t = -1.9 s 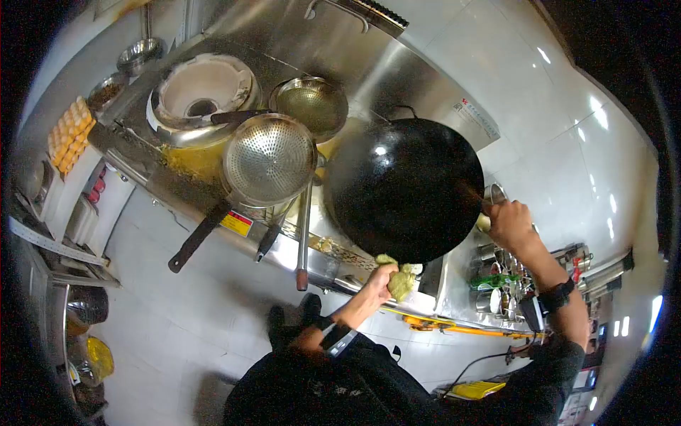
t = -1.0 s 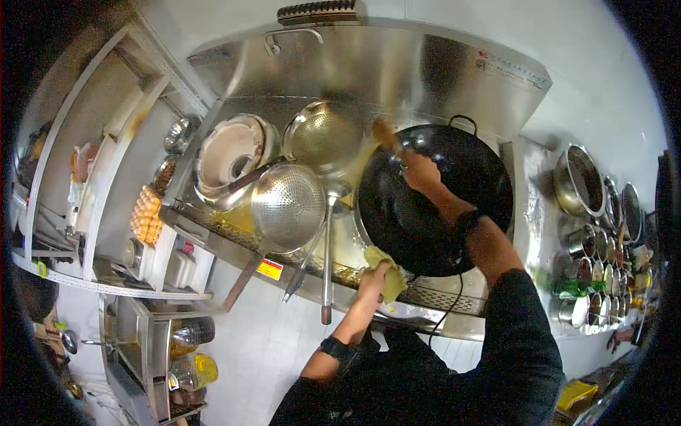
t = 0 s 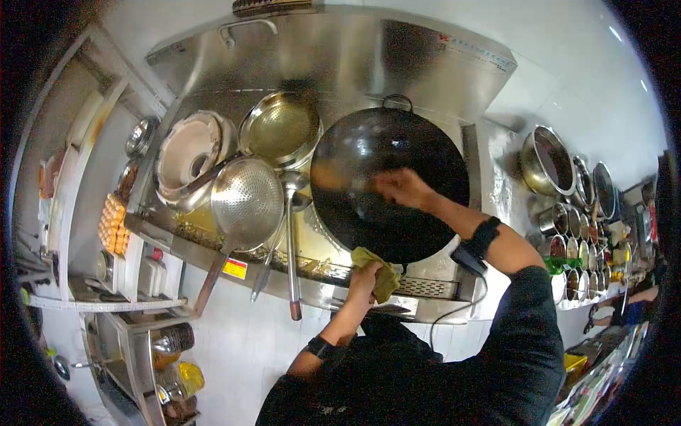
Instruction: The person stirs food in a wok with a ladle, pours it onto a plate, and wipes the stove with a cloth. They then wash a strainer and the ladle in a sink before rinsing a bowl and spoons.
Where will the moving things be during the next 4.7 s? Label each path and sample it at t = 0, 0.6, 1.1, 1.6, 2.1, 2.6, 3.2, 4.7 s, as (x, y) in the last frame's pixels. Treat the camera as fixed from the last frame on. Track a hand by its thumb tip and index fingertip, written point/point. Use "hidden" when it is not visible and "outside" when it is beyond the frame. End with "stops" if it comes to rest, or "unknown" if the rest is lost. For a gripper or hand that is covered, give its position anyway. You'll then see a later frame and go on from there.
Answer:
bamboo wok brush: (351, 183) (377, 229) (376, 207) (491, 204) (465, 282) stops
yellow-green cloth: (377, 273) (384, 274) (374, 274) (357, 272) (284, 299) (273, 350) (272, 345) (299, 317)
left hand: (379, 263)/(381, 262) (390, 263)/(395, 269) (379, 263)/(379, 269) (355, 261)/(360, 265) (287, 303)/(280, 303) (276, 352)/(276, 348) (278, 349)/(278, 348) (265, 312)/(298, 305)
right hand: (379, 190)/(372, 179) (417, 219)/(409, 220) (406, 207)/(404, 205) (499, 240)/(506, 225) (466, 329)/(473, 328) (402, 322)/(420, 311) (317, 292)/(325, 290) (325, 296)/(323, 295)

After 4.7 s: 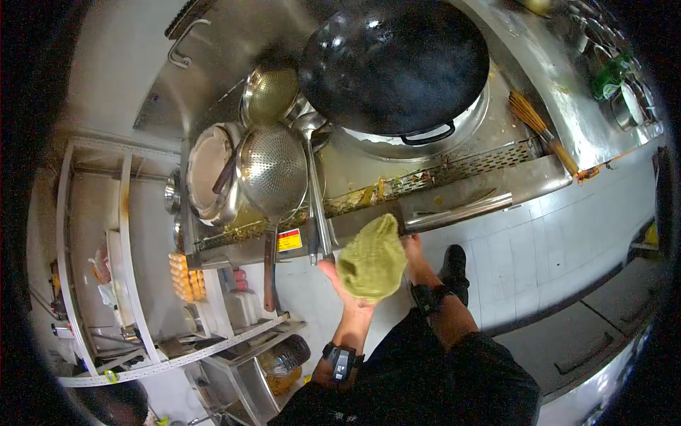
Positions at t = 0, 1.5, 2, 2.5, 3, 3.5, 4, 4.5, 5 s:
yellow-green cloth: (371, 259) (365, 228) stops
perforated steel strainer with dark handle: (272, 173) (272, 173) (272, 173) (272, 173) (272, 173) (272, 173) (272, 173) (272, 173) (250, 192)
left hand: (318, 263)/(358, 240) (391, 282)/(391, 267) (370, 278)/(371, 275) (362, 249)/(369, 248) (370, 241)/(378, 240) (379, 246)/(383, 247) (358, 323)/(358, 321) (330, 350)/(334, 348) (318, 356)/(321, 357)
right hand: (405, 232)/(402, 231) (409, 229)/(398, 233) (404, 230)/(396, 233) (407, 228)/(396, 234) (497, 220)/(488, 215) (508, 210)/(497, 205) (497, 264)/(497, 264) (353, 290)/(355, 289) (238, 297)/(252, 299)

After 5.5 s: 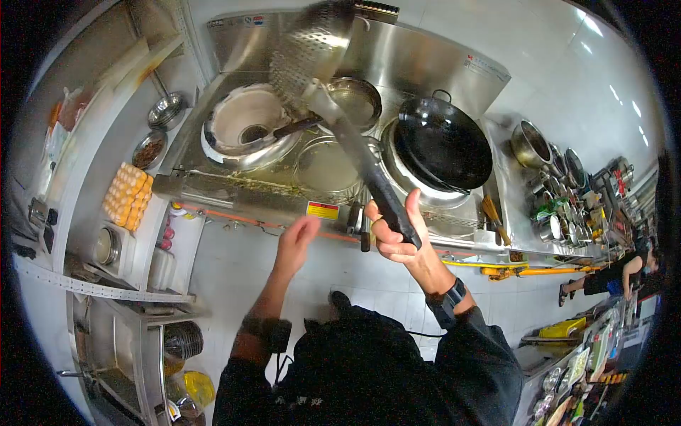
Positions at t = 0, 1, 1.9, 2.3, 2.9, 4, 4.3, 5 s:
perforated steel strainer with dark handle: (313, 51) (375, 33) (369, 38) (372, 41) (270, 72) (95, 354) (103, 349) (109, 343)
left hand: (311, 231)/(313, 227) (319, 181)/(354, 189) (290, 200)/(351, 202) (291, 204)/(362, 207) (270, 276)/(274, 279) (114, 408)/(120, 407) (101, 394)/(97, 394) (83, 377)/(83, 378)
right hand: (418, 190)/(375, 215) (340, 164)/(343, 155) (356, 145)/(353, 138) (367, 145)/(362, 137) (235, 243)/(235, 222) (106, 384)/(113, 391) (100, 369)/(104, 378) (103, 372)/(106, 379)

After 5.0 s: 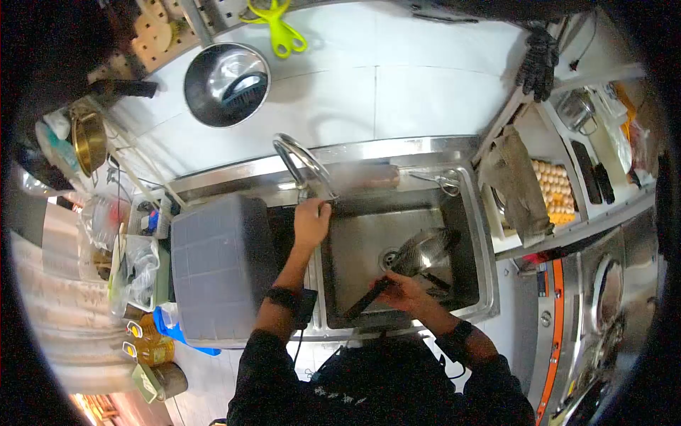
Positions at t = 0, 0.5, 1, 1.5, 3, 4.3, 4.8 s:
perforated steel strainer with dark handle: (424, 250) (455, 177) (493, 148) (488, 142) (475, 127) (473, 123) (435, 115)
left hand: (326, 206)/(321, 203) (310, 214)/(300, 214) (365, 208)/(368, 212) (374, 204)/(379, 214) (373, 217)/(374, 223) (384, 213)/(383, 202) (359, 215)/(356, 200)
right hand: (391, 271)/(382, 280) (385, 263)/(389, 254) (409, 232)/(419, 224) (390, 207)/(403, 198) (382, 196)/(393, 190) (380, 199)/(387, 189) (354, 195)/(365, 185)

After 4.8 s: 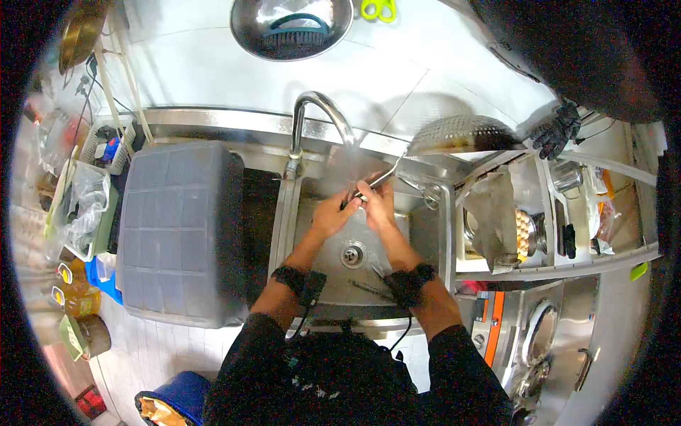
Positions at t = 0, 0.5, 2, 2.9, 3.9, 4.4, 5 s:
perforated steel strainer with dark handle: (464, 136) (444, 130) (490, 158) (501, 139) (502, 134) (499, 139) (486, 145)
left hand: (356, 205)/(355, 189) (342, 212)/(341, 190) (362, 223)/(366, 207) (365, 202)/(363, 211) (359, 220)/(366, 214) (358, 217)/(361, 219) (366, 210)/(359, 212)
right hand: (361, 184)/(372, 177) (350, 183)/(363, 173) (395, 193)/(402, 183) (396, 181)/(408, 175) (400, 182)/(410, 175) (397, 185)/(409, 175) (382, 187)/(394, 178)

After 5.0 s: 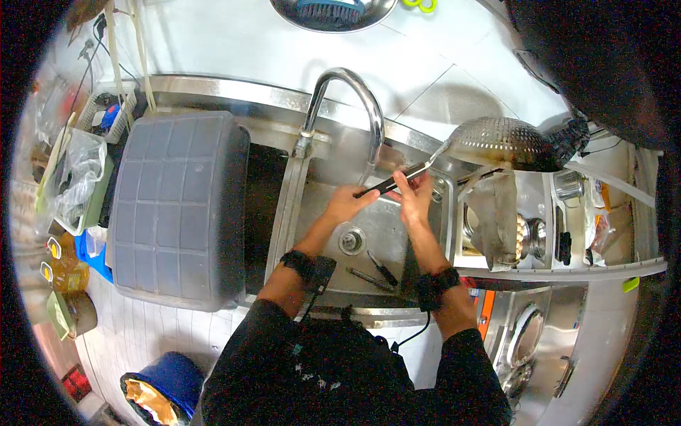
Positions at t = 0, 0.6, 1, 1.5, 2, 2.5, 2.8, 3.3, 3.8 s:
perforated steel strainer with dark handle: (502, 145) (494, 121) (492, 125) (518, 128) (514, 150) (507, 156) (496, 167) (440, 215) (368, 237)
left hand: (378, 196)/(369, 198) (373, 196)/(374, 195) (378, 169)/(379, 176) (342, 183)/(357, 199) (321, 155)/(361, 157) (351, 189)/(353, 192) (349, 189)/(350, 187) (346, 170)/(350, 175) (336, 170)/(350, 176)
right hand: (397, 174)/(408, 166) (390, 169)/(402, 161) (382, 169)/(395, 158) (401, 165)/(414, 160) (403, 181)/(415, 175) (401, 187)/(411, 183) (405, 216)/(416, 209) (440, 301)/(451, 284) (418, 285)/(417, 279)

